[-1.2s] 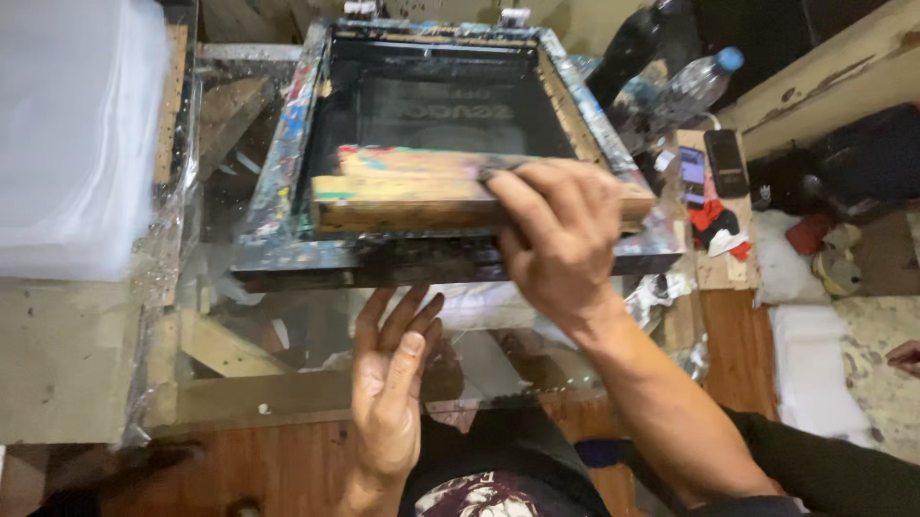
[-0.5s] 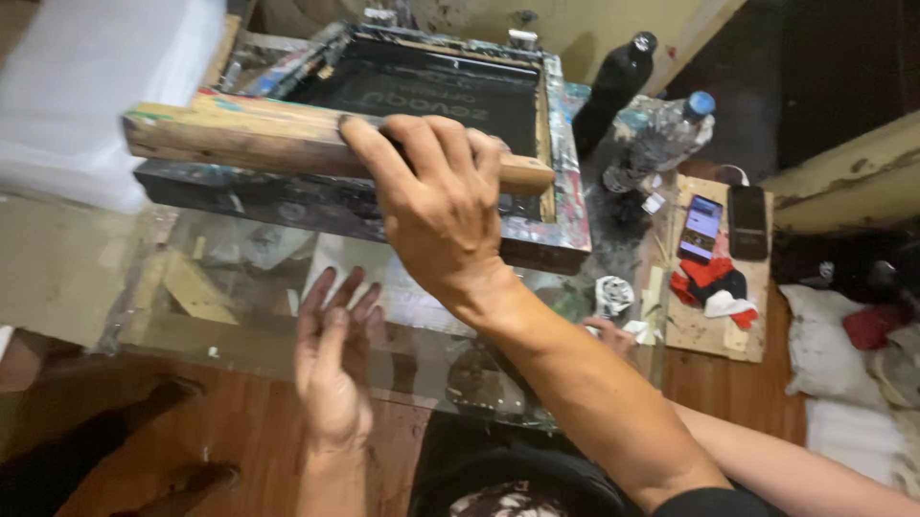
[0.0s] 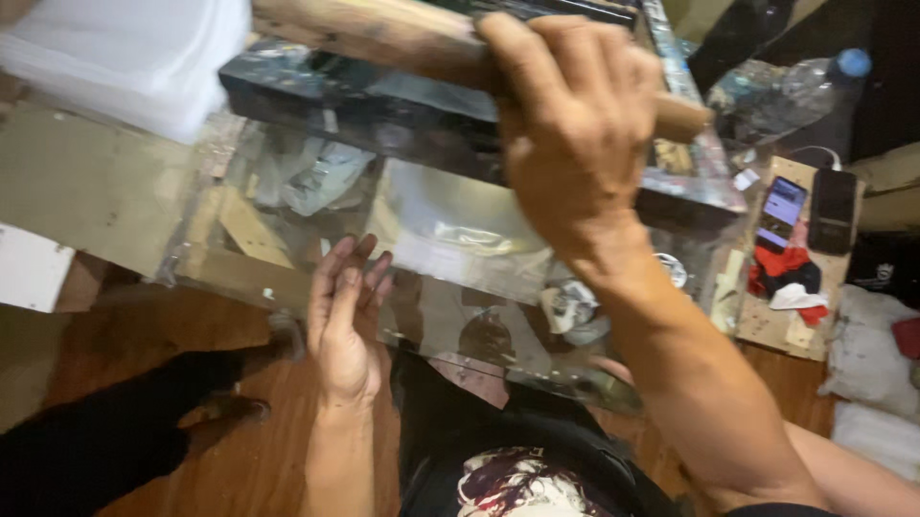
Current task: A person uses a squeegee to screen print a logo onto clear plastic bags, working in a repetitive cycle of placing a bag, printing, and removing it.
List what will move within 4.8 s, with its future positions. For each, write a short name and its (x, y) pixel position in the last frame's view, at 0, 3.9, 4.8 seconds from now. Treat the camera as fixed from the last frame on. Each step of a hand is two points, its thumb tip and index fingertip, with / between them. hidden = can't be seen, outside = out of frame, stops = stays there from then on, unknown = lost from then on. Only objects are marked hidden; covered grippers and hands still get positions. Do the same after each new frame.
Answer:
wooden squeegee: (460, 50) outside outside
paint-splattered screen printing frame: (482, 72) (514, 168) outside
clear plastic bag: (460, 230) hidden (443, 188)
left hand: (354, 280)/(350, 253) (367, 295)/(352, 311) (499, 247)/(512, 217)
right hand: (505, 78)/(497, 27) (552, 28)/outside outside

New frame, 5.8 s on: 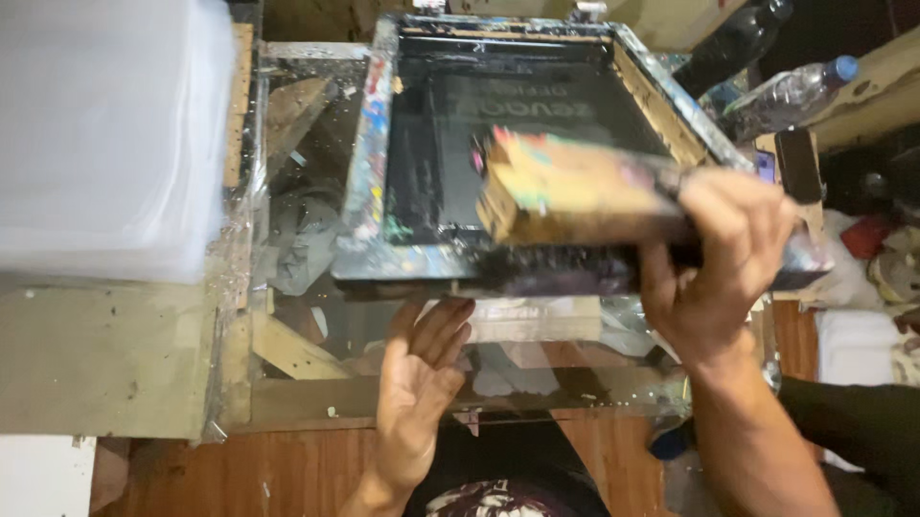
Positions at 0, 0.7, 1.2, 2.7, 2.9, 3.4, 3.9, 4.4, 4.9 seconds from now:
wooden squeegee: (618, 198) (512, 71) (509, 128) (513, 174) (507, 104) (547, 195) (627, 110) outside outside
paint-splattered screen printing frame: (532, 136) (509, 203) (503, 193) (506, 193) (509, 197) (488, 171) (553, 88) (538, 74) (529, 70)
clear plastic bag: (525, 316) hidden hidden hidden hidden hidden (497, 250) (503, 242) (505, 243)
left hand: (461, 372)/(434, 305) (447, 384)/(435, 390) (445, 381)/(431, 393) (442, 379)/(437, 385) (444, 385)/(432, 406) (448, 396)/(432, 366) (433, 347)/(387, 315) (425, 327)/(423, 323) (452, 323)/(449, 325)
right hand: (660, 231)/(684, 195) (527, 106)/(515, 71) (522, 155)/(506, 127) (524, 201)/(512, 159) (519, 138)/(507, 87) (582, 205)/(572, 172) (761, 56)/(741, 57) (747, 54)/(753, 21) (746, 6)/outside

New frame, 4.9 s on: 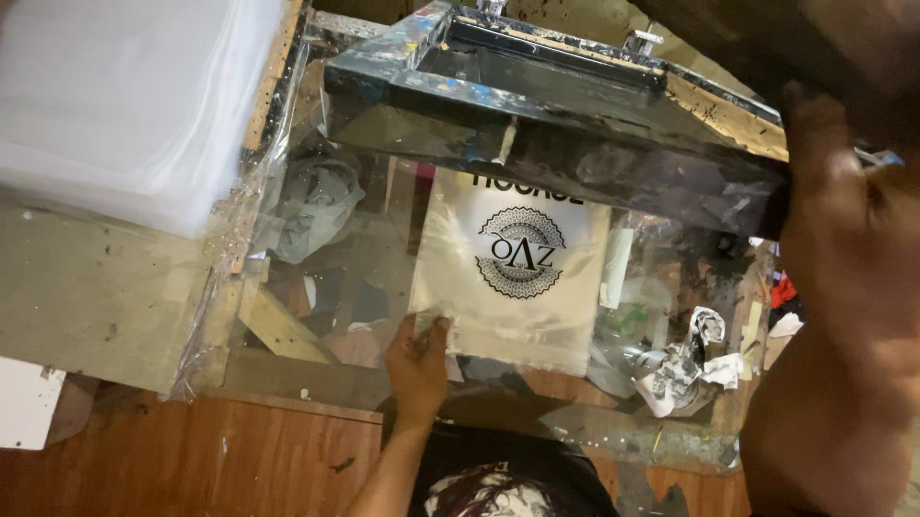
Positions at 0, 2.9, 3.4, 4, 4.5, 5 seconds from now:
wooden squeegee: (805, 50) hidden hidden (784, 53) (780, 53) (791, 63)
clear plastic bag: (512, 258) (245, 284) (245, 284) (245, 284) (245, 284) hidden
clear plastic bag: hidden (392, 251) (396, 255) (463, 280) (480, 294) (500, 310)
left hand: (442, 329)/(439, 329) (454, 284)/(420, 248) (455, 269)/(418, 203) (551, 279)/(528, 235) (559, 285)/(509, 289) (557, 301)/(527, 276)

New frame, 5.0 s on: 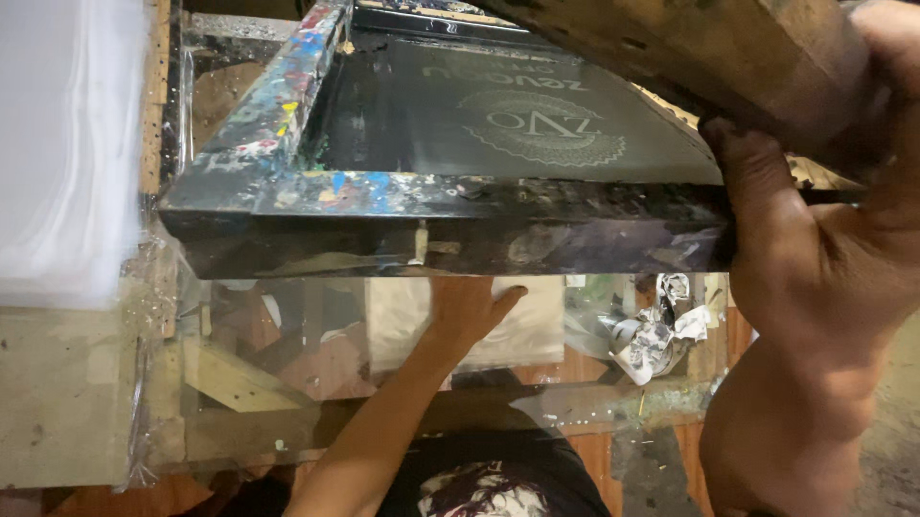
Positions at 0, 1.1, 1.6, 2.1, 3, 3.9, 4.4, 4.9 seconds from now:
wooden squeegee: (733, 72) (775, 107) (763, 118) (600, 223) (479, 50) (505, 302) (497, 289) (481, 118)
paint-splattered screen printing frame: (503, 122) (507, 136) (506, 145) (495, 164) (484, 221) (473, 209) stops
clear plastic bag: (467, 316) (474, 332) (471, 336) hidden hidden hidden hidden hidden
left hand: (523, 298)/(489, 275) (529, 315)/(491, 332) (528, 314)/(507, 270) (478, 386)/(465, 374) (425, 426)/(412, 400) (418, 404)/(400, 420) (419, 403)/(404, 420) (413, 404)/(412, 390)
right hand: (737, 120)/(859, 39) (732, 119)/(787, 79) (717, 133)/(854, 75) (694, 246)/(732, 211) (495, 89)/(472, 48) (525, 327)/(497, 290) (506, 311)/(487, 270) (492, 153)/(477, 95)

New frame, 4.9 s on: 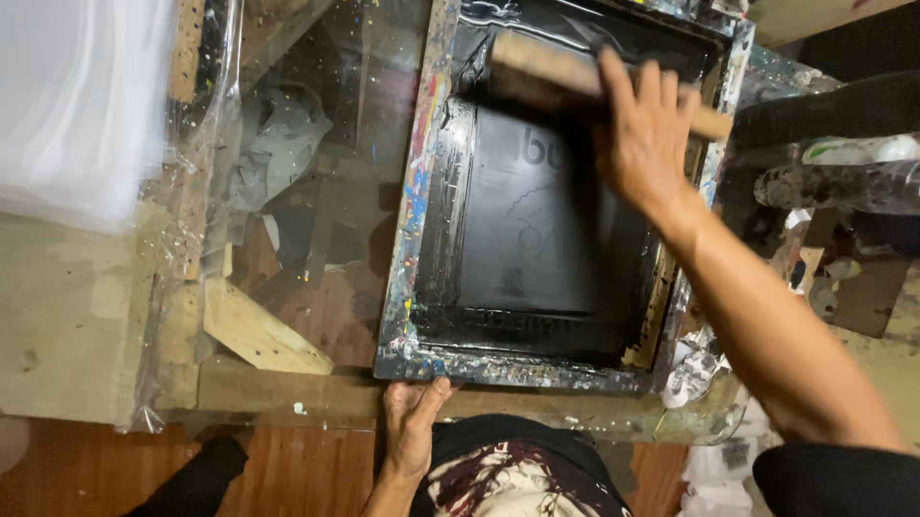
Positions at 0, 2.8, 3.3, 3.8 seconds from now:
wooden squeegee: (601, 86) hidden hidden outside
paint-splattered screen printing frame: (553, 187) (672, 159) (680, 184) (708, 202)
left hand: (445, 387)/(444, 370) (498, 493)/(497, 461) (437, 365)/(420, 347) (445, 379)/(445, 368)
right hand: (598, 131)/(609, 57) outside outside outside

